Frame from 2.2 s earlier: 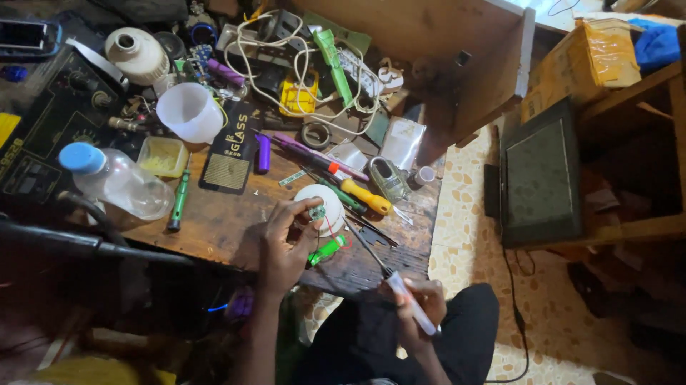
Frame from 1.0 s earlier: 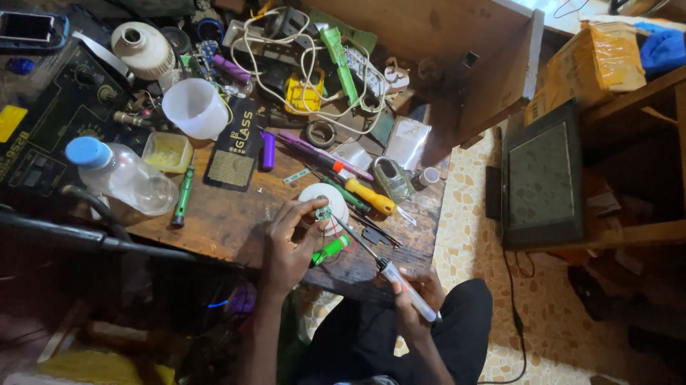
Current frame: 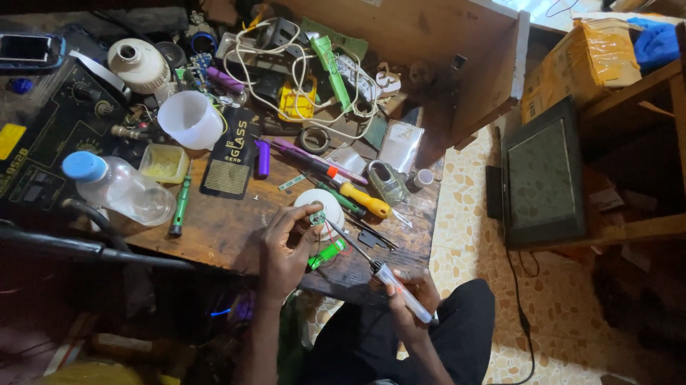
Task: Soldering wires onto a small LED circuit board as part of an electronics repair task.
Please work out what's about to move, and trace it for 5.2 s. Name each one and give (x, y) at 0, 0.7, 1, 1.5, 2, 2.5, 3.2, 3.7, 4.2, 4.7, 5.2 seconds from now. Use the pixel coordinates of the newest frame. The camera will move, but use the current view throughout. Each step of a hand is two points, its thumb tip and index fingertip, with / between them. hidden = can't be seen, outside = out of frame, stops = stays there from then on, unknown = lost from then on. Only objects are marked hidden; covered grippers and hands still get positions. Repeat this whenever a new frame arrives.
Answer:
soldering iron with pale handle: (387, 277) (386, 277) (386, 277) (386, 276) (385, 276) (386, 276) (408, 263) (503, 106) (459, 77) (466, 73) (466, 73)
right hand: (390, 286)/(396, 278) (389, 286)/(397, 278) (389, 286)/(396, 279) (388, 287)/(397, 280) (389, 288)/(398, 278) (389, 287)/(398, 279) (413, 275)/(417, 262) (510, 101)/(512, 108) (449, 72)/(464, 66) (326, 210)/(330, 215) (329, 212)/(327, 218)

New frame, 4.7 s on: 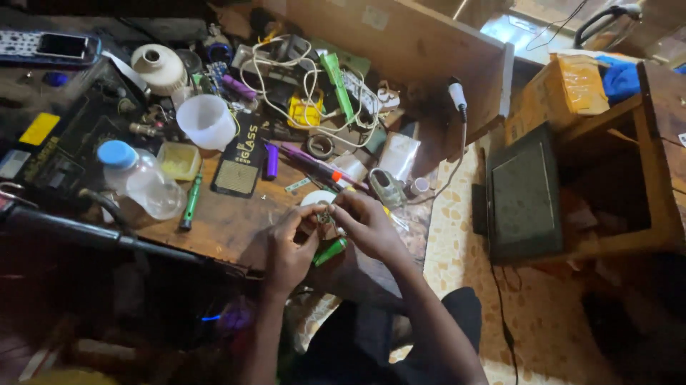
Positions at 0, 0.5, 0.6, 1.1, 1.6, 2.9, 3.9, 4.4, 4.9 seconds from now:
small green circuit board: (325, 215) (325, 215) (325, 217) (325, 216) (325, 216) (333, 214) hidden hidden (308, 217)
white ribbed bulb housing: (319, 206) (319, 206) (319, 206) (319, 206) (319, 206) (330, 219) (282, 198) (296, 202) (319, 203)
green cylindrical battery: (330, 251) (330, 251) (330, 251) (330, 251) (330, 251) (330, 251) (296, 235) (313, 244) (324, 241)
left hand: (329, 225)/(324, 207) (328, 224)/(323, 207) (329, 224)/(324, 206) (329, 225)/(327, 207) (331, 223)/(324, 206) (335, 230)/(327, 197) (271, 197)/(282, 194) (280, 194)/(286, 177) (313, 215)/(299, 197)
right hand: (329, 208)/(332, 214) (332, 210)/(330, 216) (334, 212)/(332, 217) (328, 214)/(329, 216) (356, 224)/(350, 224) (362, 252)/(357, 241) (315, 224)/(315, 186) (340, 208)/(335, 196) (339, 231)/(335, 214)

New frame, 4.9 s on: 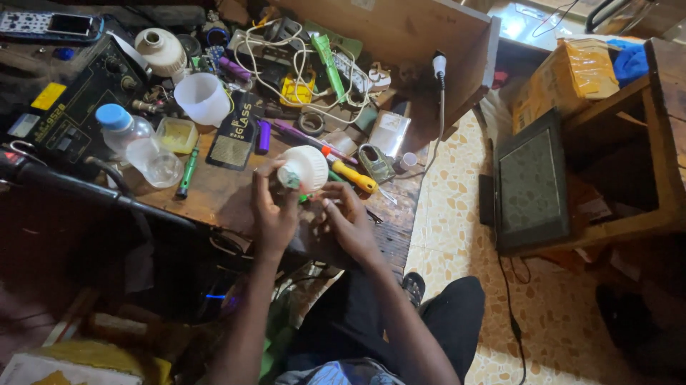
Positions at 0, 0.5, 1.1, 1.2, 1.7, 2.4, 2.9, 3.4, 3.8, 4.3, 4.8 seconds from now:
soldering iron with pale handle: (439, 64) (439, 64) (439, 64) (439, 64) (439, 64) (439, 64) (439, 64) (439, 64) (439, 64) (440, 61) (474, 155)
small green circuit board: (293, 182) (310, 186) (318, 187) (318, 186) (325, 186) (323, 191) (324, 193) (324, 195) (317, 191) (310, 188) (307, 182)
white ribbed bulb housing: (303, 169) (306, 172) (304, 184) (306, 185) (313, 189) stops
left hand: (298, 180)/(284, 163) (313, 185)/(299, 170) (314, 186)/(308, 168) (313, 188)/(311, 170) (292, 194)/(297, 184) (326, 197)/(318, 182) (325, 195)/(324, 179) (325, 199)/(323, 182) (317, 194)/(313, 185) (317, 197)/(309, 180) (309, 191)/(304, 174)
right hand: (327, 200)/(323, 185) (315, 184)/(317, 180) (314, 185)/(319, 183) (312, 184)/(316, 182) (325, 182)/(327, 177) (332, 191)/(329, 184) (334, 199)/(333, 193) (331, 199)/(331, 195) (389, 161)/(392, 151) (441, 64)/(441, 57) (473, 165)/(462, 183)

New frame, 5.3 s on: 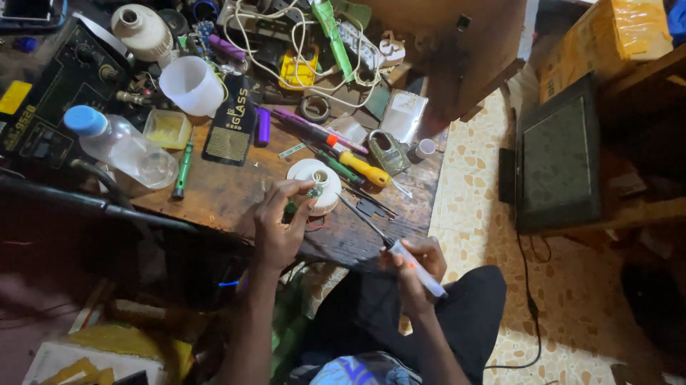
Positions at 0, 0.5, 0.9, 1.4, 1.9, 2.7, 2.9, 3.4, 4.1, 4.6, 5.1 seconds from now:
soldering iron with pale handle: (400, 252) (385, 249) stops
right hand: (397, 255)/(405, 250) (384, 255)/(390, 246) (383, 253)/(391, 247) (383, 256)/(392, 249) (381, 259)/(389, 247) (380, 260)/(387, 247) (379, 260)/(387, 247) (381, 262)/(387, 247) (381, 260)/(388, 250) (386, 264)/(395, 252) (382, 262)/(389, 248)

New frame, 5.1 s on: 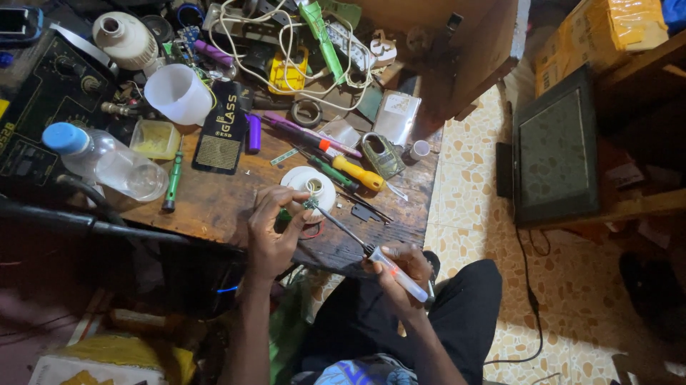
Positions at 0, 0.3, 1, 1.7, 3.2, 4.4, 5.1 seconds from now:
soldering iron with pale handle: (378, 257) (377, 257) (378, 256) (390, 254) (390, 246) (383, 248) (381, 249)
left hand: (310, 210)/(306, 198) (310, 209)/(306, 198) (311, 207)/(307, 197) (308, 206)/(304, 192) (313, 194)/(323, 185) stops
right hand: (377, 267)/(383, 253) (374, 268)/(383, 255) (374, 267)/(382, 253) (389, 264)/(395, 251) (392, 251)/(394, 241) (381, 255)/(386, 240) (380, 257)/(385, 242)

